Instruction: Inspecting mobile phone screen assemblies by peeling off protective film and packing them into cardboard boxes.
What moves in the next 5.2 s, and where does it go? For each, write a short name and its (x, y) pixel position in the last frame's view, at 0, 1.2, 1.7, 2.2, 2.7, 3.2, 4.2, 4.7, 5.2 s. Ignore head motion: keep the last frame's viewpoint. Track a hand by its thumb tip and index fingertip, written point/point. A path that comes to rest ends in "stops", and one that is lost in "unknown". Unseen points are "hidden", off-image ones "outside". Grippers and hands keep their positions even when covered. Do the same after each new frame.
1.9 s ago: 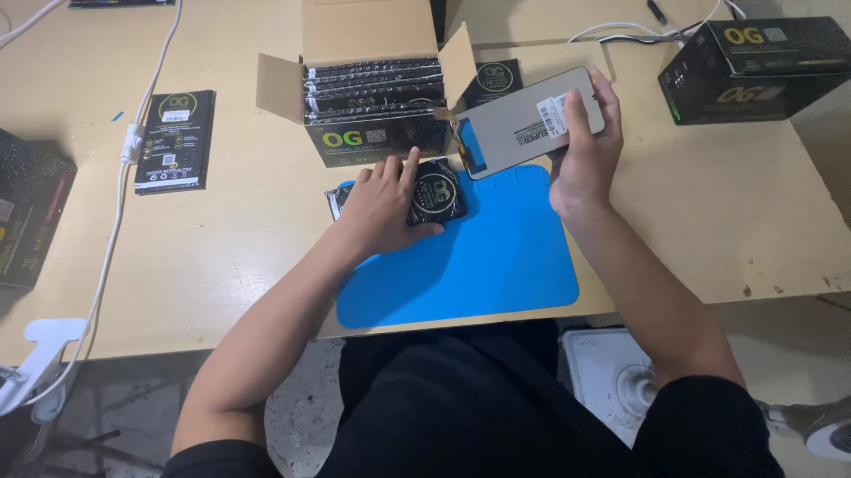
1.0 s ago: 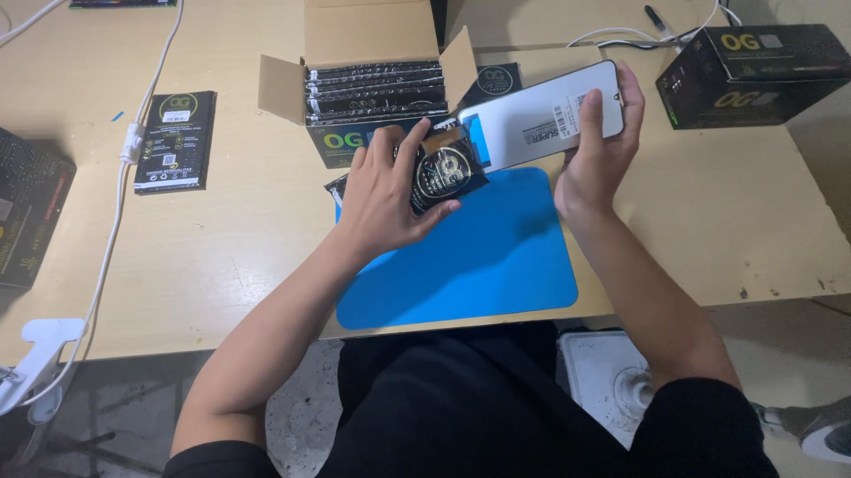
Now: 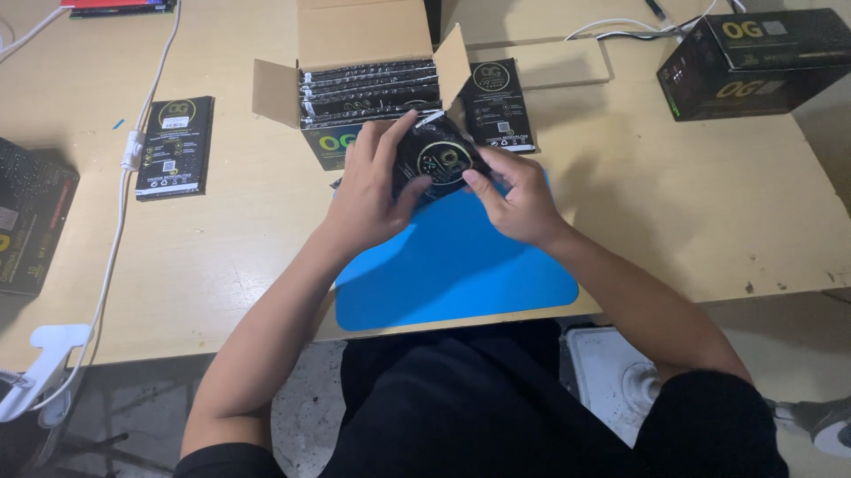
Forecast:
black OG screen pouch: (414, 169) (375, 66) (384, 85) hidden hidden hidden hidden hidden hidden
black OG screen pouch: (497, 106) (497, 106) (497, 106) (497, 106) (497, 106) (478, 112) (361, 189) (381, 197) (389, 195)
left hand: (430, 182)/(414, 110) (356, 68)/(373, 42) (379, 95)/(382, 100) (390, 117)/(375, 91) (395, 143)/(371, 113) (389, 139)/(376, 102) (434, 194)/(420, 128) (414, 189)/(452, 154) (456, 216)/(424, 139)

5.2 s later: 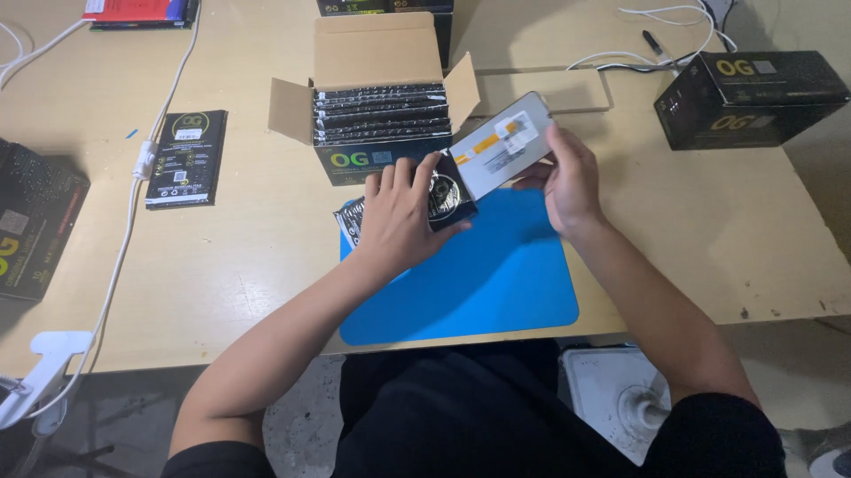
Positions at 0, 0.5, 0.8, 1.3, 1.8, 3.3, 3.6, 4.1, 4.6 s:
black OG screen pouch: (406, 206) (404, 231) stops
phone screen assembly with grey back: (497, 150) (509, 184) (494, 177) (487, 136) (485, 134) (524, 111) (563, 87) (557, 91) (549, 96)
left hand: (464, 230)/(436, 155) (466, 217)/(479, 209) (460, 205)/(470, 211) (480, 226)/(481, 209) (475, 216)/(490, 223) (459, 207)/(481, 194) (466, 215)/(472, 170) (482, 233)/(487, 224) (462, 218)/(466, 192)
right hand: (553, 128)/(534, 144) (554, 125)/(547, 167) (517, 163)/(509, 181) (487, 194)/(489, 198) (488, 177)/(490, 190) (513, 153)/(516, 173) (552, 132)/(545, 150) (553, 130)/(545, 148) (545, 137)/(537, 153)

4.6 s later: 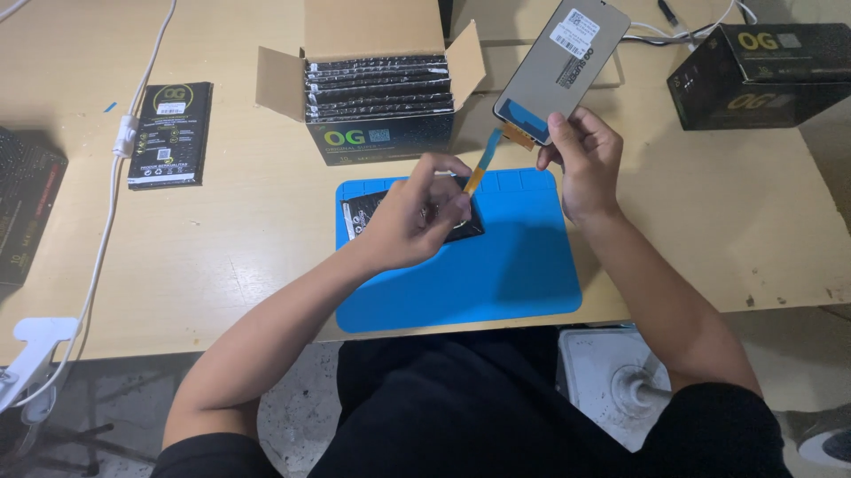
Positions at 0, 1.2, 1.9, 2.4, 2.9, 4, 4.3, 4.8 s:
phone screen assembly with grey back: (561, 69) (503, 100) (450, 198) (419, 150) (432, 121) (478, 139) (474, 130) (426, 78)
clear printed protective film: hidden hidden hidden (419, 150) (432, 121) (478, 139) (467, 154) (428, 189)
left hand: (465, 202)/(469, 175) (475, 213)/(486, 212) (470, 226)/(471, 221) (363, 149)/(367, 136) (362, 122)/(367, 122) (450, 191)/(456, 158) (445, 179)/(449, 161) (399, 149)/(394, 122)
right hand: (554, 115)/(545, 132) (507, 157)/(501, 170) (492, 199)/(476, 239) (470, 194)/(478, 162) (495, 158)/(493, 158) (549, 119)/(551, 114) (482, 197)/(484, 192) (501, 226)/(496, 214)

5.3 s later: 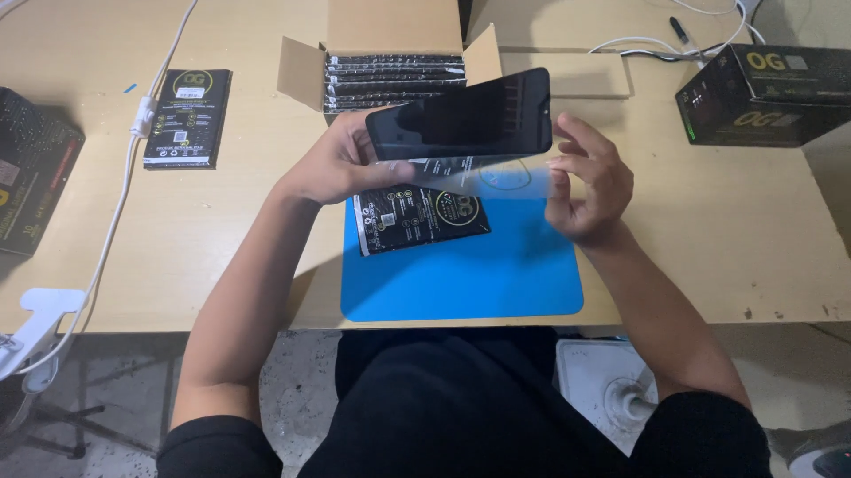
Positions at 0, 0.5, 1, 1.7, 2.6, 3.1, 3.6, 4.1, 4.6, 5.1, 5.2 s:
phone screen assembly with grey back: (459, 117) (456, 132) (452, 142) (462, 182) (472, 159) (466, 128) (483, 126) (481, 125) (489, 126) (488, 148) (492, 156)
clear printed protective film: (468, 175) (469, 188) (469, 146) (465, 158) (475, 159) (467, 128) (483, 126) (481, 125) (489, 126) (488, 148) (492, 156)
left hand: (419, 173)/(428, 141) (412, 184)/(429, 138) (421, 170)/(441, 147) (418, 144)/(443, 165) (428, 149)/(444, 171) (420, 122)/(442, 135) (432, 131)/(464, 123) (432, 139)/(462, 125) (428, 135)/(460, 131) (423, 134)/(453, 147) (427, 134)/(465, 158)
right hand: (553, 173)/(552, 162) (545, 190)/(546, 181) (542, 153)/(543, 161) (553, 144)/(543, 156) (564, 146)/(560, 161) (582, 116)/(577, 128) (471, 203)/(459, 168) (489, 169)/(482, 130) (541, 135)/(546, 87) (533, 137)/(543, 125) (535, 149)/(547, 138)

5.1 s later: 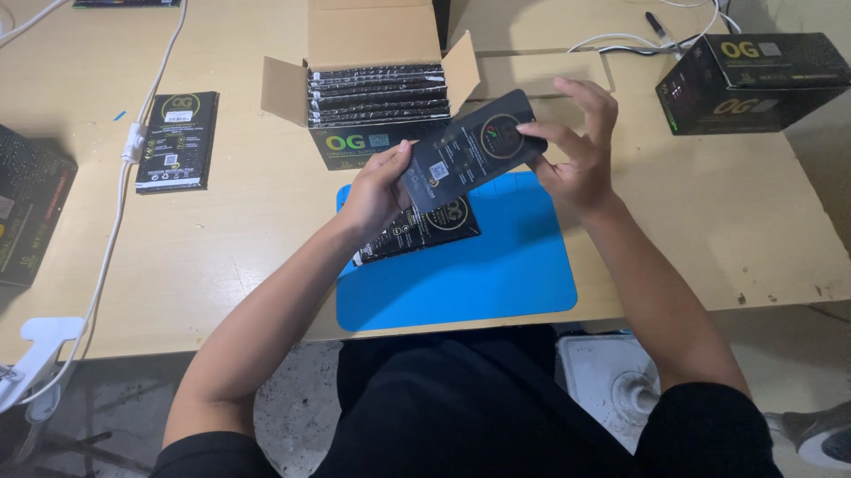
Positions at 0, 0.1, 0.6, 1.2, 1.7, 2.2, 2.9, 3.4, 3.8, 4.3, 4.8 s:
phone screen assembly with grey back: (472, 151) (475, 159) (491, 191) (471, 127) (484, 113) (486, 110) (477, 117) (509, 93) (538, 78) (526, 82) (509, 94)
left hand: (407, 142)/(437, 153) (411, 142)/(450, 162) (448, 185)/(463, 222) (444, 166)/(470, 192) (466, 212)/(469, 196) (456, 191)/(475, 206) (467, 207)/(466, 194) (455, 188)/(476, 190) (461, 205)/(467, 156) (467, 236)/(476, 228) (465, 209)/(474, 189)
right hand: (515, 138)/(524, 126) (518, 150)/(528, 139) (523, 165)/(527, 157) (478, 195)/(475, 174) (477, 192)/(475, 178) (483, 182)/(480, 172) (467, 189)/(472, 181) (493, 173)/(495, 159) (523, 145)/(521, 130) (521, 144)/(517, 132) (504, 159)/(503, 145)

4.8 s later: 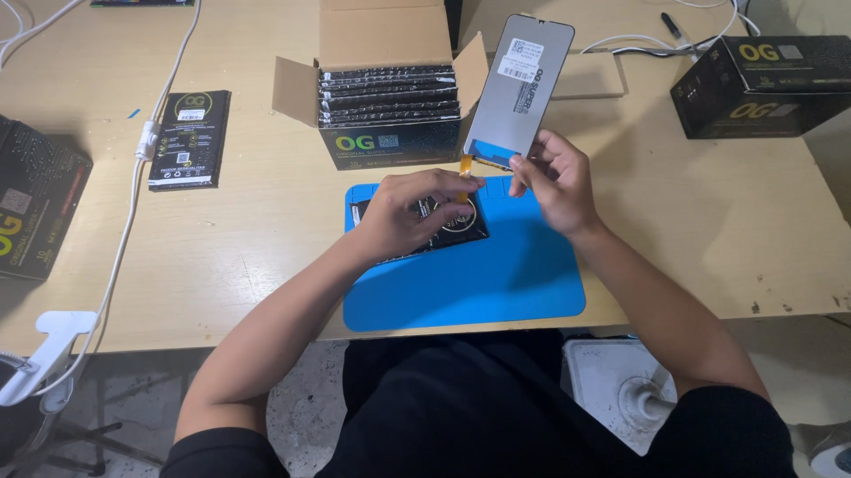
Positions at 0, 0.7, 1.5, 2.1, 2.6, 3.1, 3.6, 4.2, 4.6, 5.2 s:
phone screen assembly with grey back: (519, 93) (511, 92) (450, 151) (487, 178) (515, 207) (464, 134) (473, 172) (447, 212) (466, 183) (494, 229)
clear printed protective film: hidden hidden hidden hidden hidden hidden hidden hidden (466, 183) (494, 229)
left hand: (472, 209)/(481, 189) (462, 203)/(461, 180) (449, 183)/(463, 165) (474, 198)/(484, 214) (485, 218)/(495, 229) (448, 165)/(456, 141) (472, 203)/(468, 157) (434, 157)/(436, 213) (473, 218)/(462, 182) (483, 249)/(487, 229)
right hand: (513, 159)/(511, 145) (504, 173)/(503, 161) (466, 230)/(467, 178) (470, 246)/(520, 131) (574, 162)/(570, 98) (485, 188)/(489, 140) (481, 200)/(473, 156) (467, 231)/(443, 188) (466, 226)/(449, 205) (469, 227)/(475, 175)

